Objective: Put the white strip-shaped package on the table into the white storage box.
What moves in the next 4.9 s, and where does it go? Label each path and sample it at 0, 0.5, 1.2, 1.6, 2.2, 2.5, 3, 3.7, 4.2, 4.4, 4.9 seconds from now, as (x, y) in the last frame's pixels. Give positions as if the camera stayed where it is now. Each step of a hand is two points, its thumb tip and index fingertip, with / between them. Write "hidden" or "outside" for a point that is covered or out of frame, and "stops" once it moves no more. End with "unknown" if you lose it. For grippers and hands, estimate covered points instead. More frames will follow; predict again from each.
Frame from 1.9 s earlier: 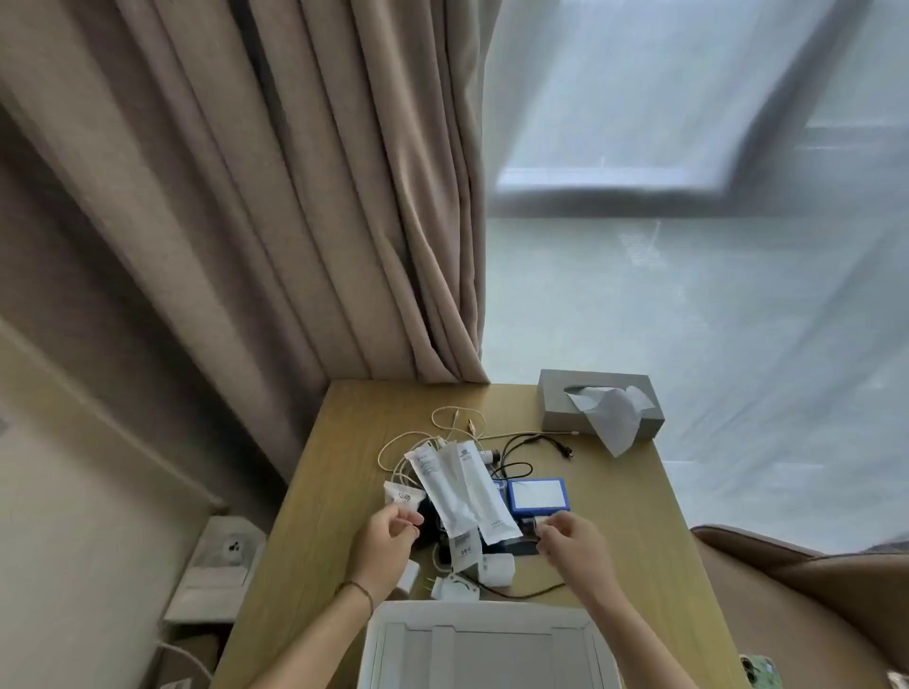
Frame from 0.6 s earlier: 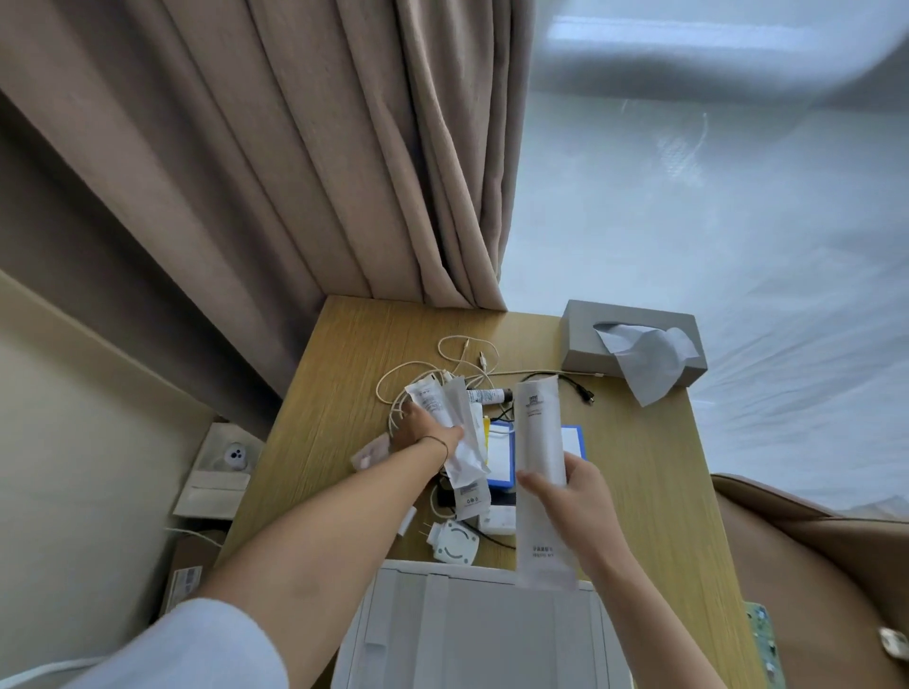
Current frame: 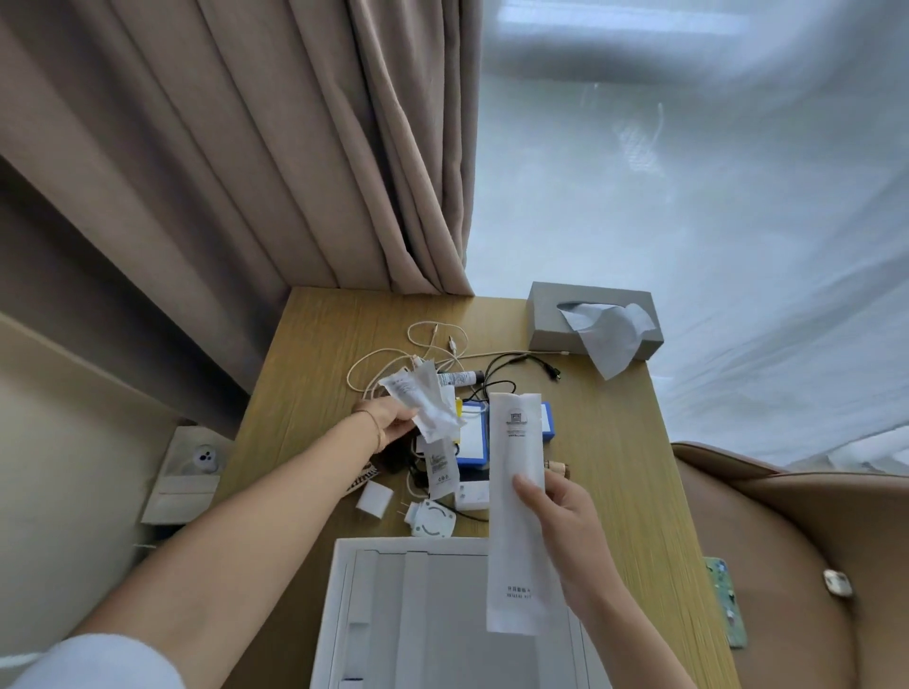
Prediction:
long white packet with logo: (517, 511) (485, 592) (448, 652) stops
long white packet with printed text: (422, 403) (412, 427) (374, 547) (402, 598) (456, 667) outside (502, 687) (487, 676) stops
long flat white packet: (440, 452) (440, 452) (440, 452) (440, 452) (440, 452) (440, 452) (440, 452) (440, 452) (430, 428) (431, 428) (518, 435)
left hand: (418, 418)/(414, 408) (406, 447)/(413, 427) (359, 538)/(370, 520) (386, 582)/(390, 572) (441, 636)/(445, 627) (469, 664)/(475, 652) (467, 662)/(482, 666) (434, 542)/(445, 539) (362, 501)/(377, 503) (354, 494)/(370, 496) (423, 427)/(432, 417)
right hand: (512, 474)/(500, 492) (483, 577)/(473, 553) (446, 635)/(448, 641) (451, 627)/(454, 638) (481, 637)/(494, 672) (532, 598)/(521, 606) (542, 625)/(528, 629) (479, 469)/(466, 474) (432, 433)/(449, 440) (442, 424)/(448, 438) (532, 462)/(519, 444)

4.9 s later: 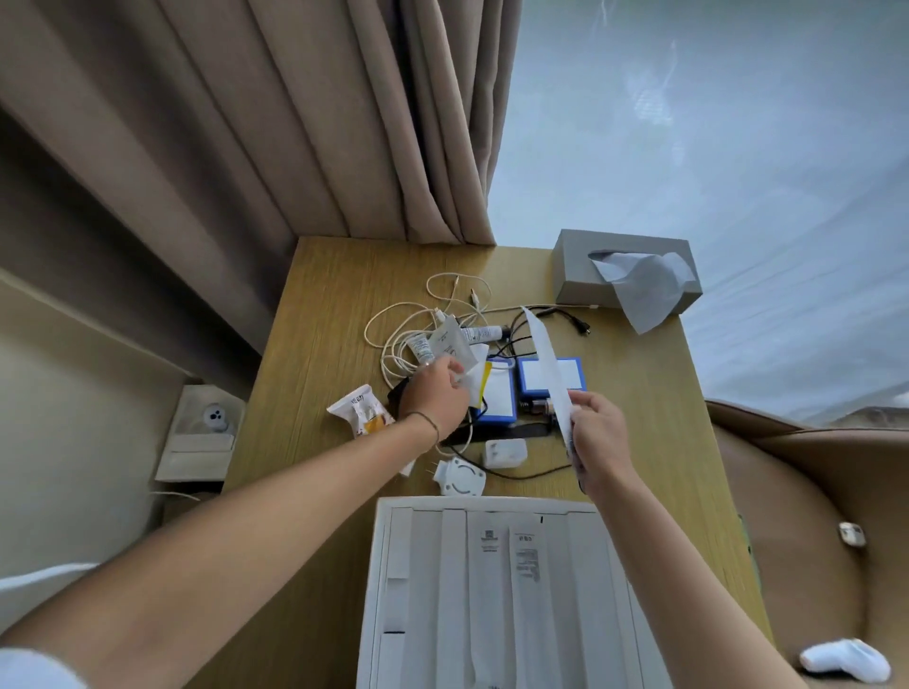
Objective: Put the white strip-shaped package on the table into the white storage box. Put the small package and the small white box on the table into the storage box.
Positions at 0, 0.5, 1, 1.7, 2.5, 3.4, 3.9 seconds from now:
long flat white packet: (555, 391) (562, 429) (546, 583) (556, 592) (548, 601) (556, 616) (556, 616)
small white sachet with printed text: (470, 367) (450, 361) (430, 355) (488, 523) (506, 635) (504, 648) (504, 648)
small white sachet with logo: (450, 341) (450, 341) (450, 341) (450, 341) (450, 341) (450, 341) (465, 377)
left hand: (453, 383)/(462, 373) (474, 348)/(445, 321) (420, 348)/(410, 319) (477, 525)/(474, 458) (500, 649)/(514, 580) (482, 503)/(500, 485) (391, 435)/(403, 408)
right hand: (572, 418)/(558, 400) (567, 432)/(564, 433) (555, 585)/(565, 596) (594, 643)/(597, 614) (583, 623)/(571, 620) (549, 472)/(535, 471) (490, 384)/(485, 373)

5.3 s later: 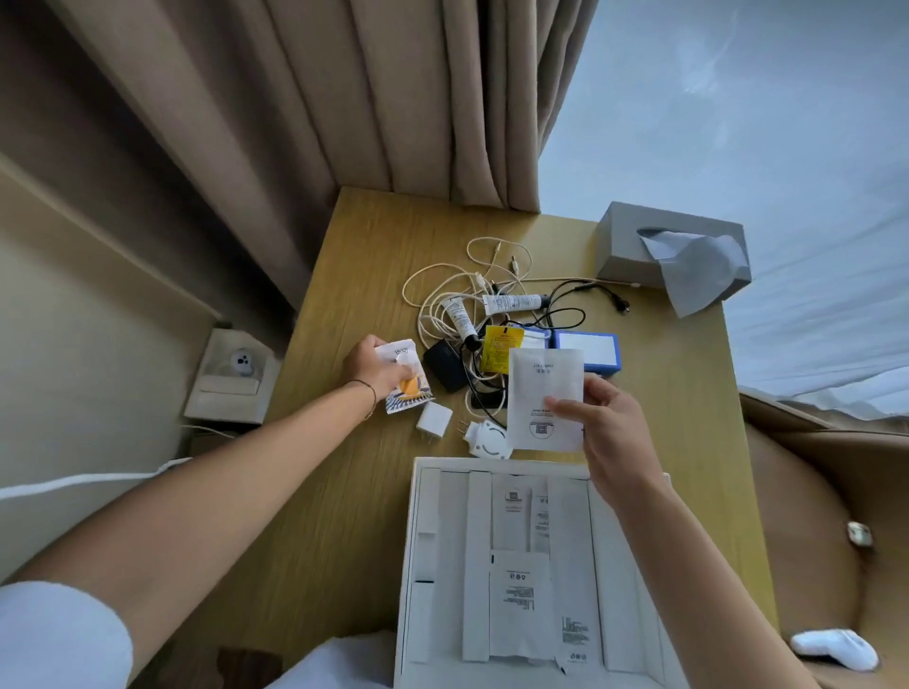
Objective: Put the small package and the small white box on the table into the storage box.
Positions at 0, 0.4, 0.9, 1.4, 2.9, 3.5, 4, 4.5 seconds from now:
small white sachet with logo: (545, 399) (538, 508) (532, 520) (524, 534) stops
snack packet with orange picture: (403, 375) (408, 355) (430, 415) (496, 521) (575, 614) stops
large white charger: (538, 423) (538, 423) (538, 423) (538, 423) (538, 423) (538, 423) (532, 422) (545, 389)
left hand: (413, 372)/(391, 356) (408, 336)/(393, 332) (435, 411)/(426, 395) (504, 535)/(497, 507) (614, 563)/(623, 535) (551, 440)/(561, 425) (487, 410)/(498, 402) (440, 411)/(437, 389)
right hand: (541, 406)/(548, 380) (541, 517)/(540, 489) (533, 523)/(543, 514) (552, 498)/(570, 522) (653, 486)/(645, 492) (603, 418)/(592, 407) (541, 419)/(538, 410) (543, 384)/(550, 386)

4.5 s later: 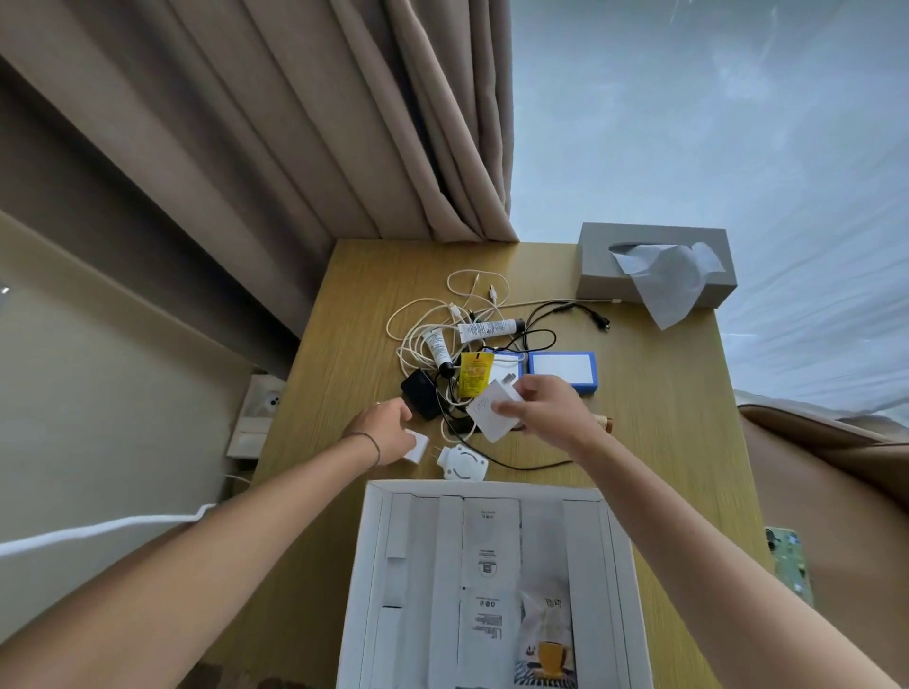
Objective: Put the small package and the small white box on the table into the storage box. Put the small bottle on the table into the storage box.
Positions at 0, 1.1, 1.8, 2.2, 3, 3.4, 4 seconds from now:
large white charger: (496, 409) (486, 533) stops
small white charger cube: (415, 446) (402, 431) (363, 461) (408, 531) (487, 572) (482, 576) (475, 581)
small brown bottle: (604, 423) (604, 423) (604, 423) (604, 423) (604, 423) (604, 423) (574, 419)
left hand: (410, 436)/(410, 416) (401, 415)/(402, 431) (362, 444)/(362, 443) (417, 519)/(411, 511) (495, 566)/(468, 574) (483, 551)/(470, 558) (483, 454)/(487, 454)
right hand: (493, 404)/(505, 406) (468, 562)/(479, 524) (466, 534)/(485, 517) (467, 535)/(488, 523) (525, 544)/(519, 536) (524, 532)/(516, 531) (580, 425)/(570, 422)

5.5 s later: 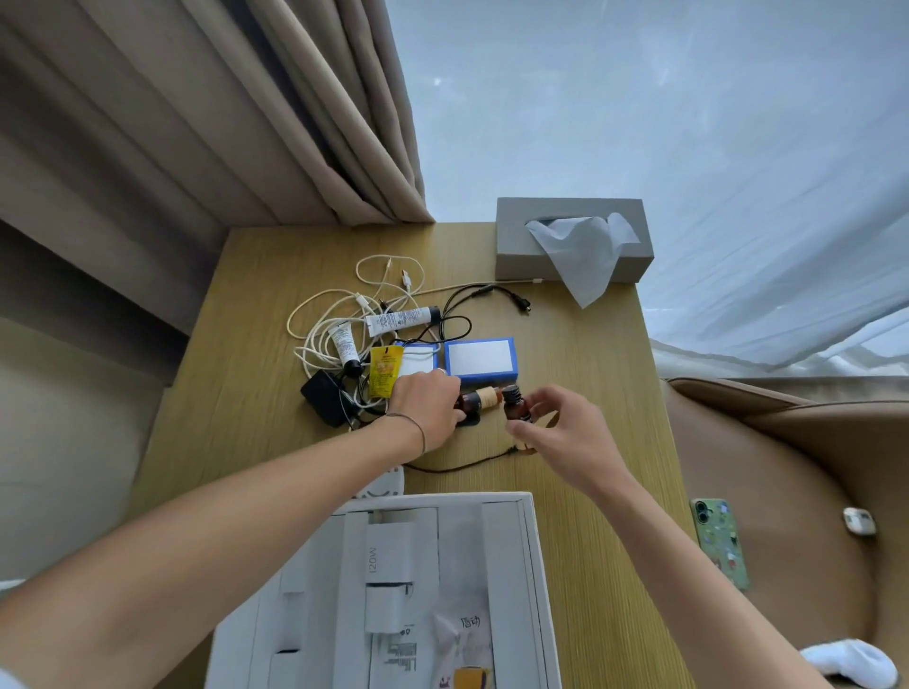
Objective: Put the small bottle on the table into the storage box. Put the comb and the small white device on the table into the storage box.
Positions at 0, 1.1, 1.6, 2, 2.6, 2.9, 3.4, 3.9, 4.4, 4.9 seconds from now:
small brown bottle: (518, 416) (464, 539) (485, 506) (477, 537) (481, 532) (478, 535) (480, 542) stops
small brown bottle: (479, 399) (377, 548) (399, 580) (439, 531) (463, 529) (454, 538) stops
black comb: (406, 445) (406, 445) (406, 445) (406, 445) (406, 445) (406, 445) (406, 445) (391, 430) (383, 423) (403, 419)
left hand: (466, 403)/(449, 390) (355, 523)/(359, 517) (392, 591)/(390, 551) (441, 601)/(434, 525) (467, 571)/(454, 532) (444, 568)/(452, 537) (372, 468)/(392, 448) (321, 438)/(341, 434) (350, 439)/(366, 439) (372, 477)/(393, 458)
right hand: (509, 423)/(517, 413) (436, 567)/(450, 570) (474, 548)/(478, 541) (463, 559)/(472, 582) (481, 589)/(487, 608) (474, 573)/(479, 605) (456, 438)/(456, 448) (449, 429)/(451, 430) (437, 424)/(446, 429) (488, 399)/(488, 412)

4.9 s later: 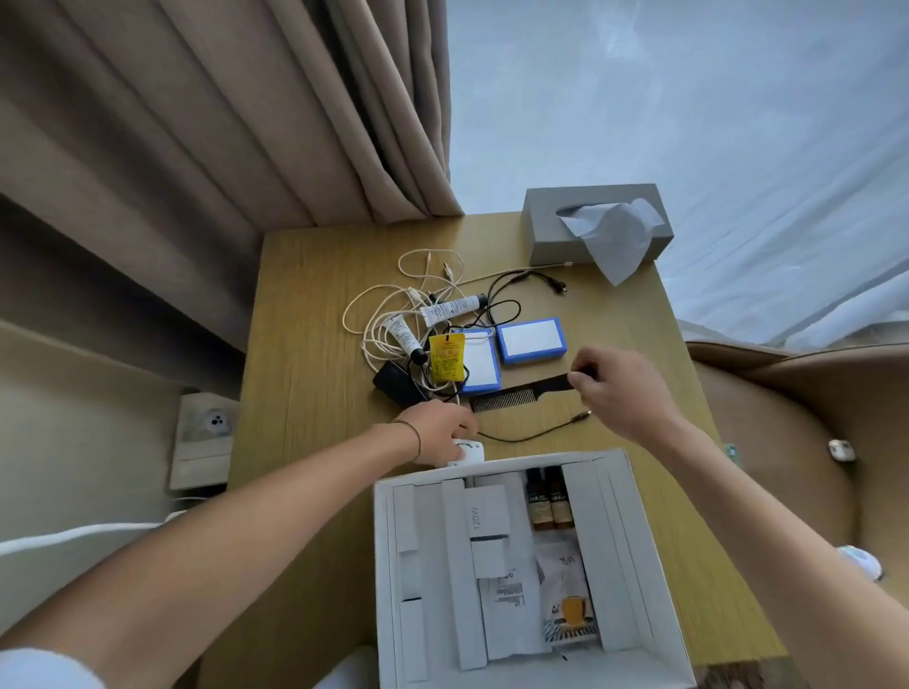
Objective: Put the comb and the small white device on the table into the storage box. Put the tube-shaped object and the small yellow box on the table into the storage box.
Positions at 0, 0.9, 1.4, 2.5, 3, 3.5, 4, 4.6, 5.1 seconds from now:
black comb: (528, 392) (554, 522) (536, 506) (530, 528) stops
white round plug-in device: (466, 452) (470, 415) (473, 408) (441, 520) (428, 501) (429, 513) stops
left hand: (461, 451)/(473, 433) (476, 434)/(475, 403) (485, 416)/(475, 384) (376, 517)/(375, 489) (383, 530)/(374, 495) (373, 440)/(380, 429) (390, 369)/(409, 346) (419, 338)/(425, 321) (401, 320)/(396, 316)
right hand: (573, 372)/(574, 382) (619, 600)/(612, 580) (576, 591)/(575, 582) (431, 530)/(444, 532) (394, 519)/(432, 512) (452, 460)/(455, 475) (469, 365)/(467, 372) (481, 292)/(474, 299) (465, 305)/(455, 299)

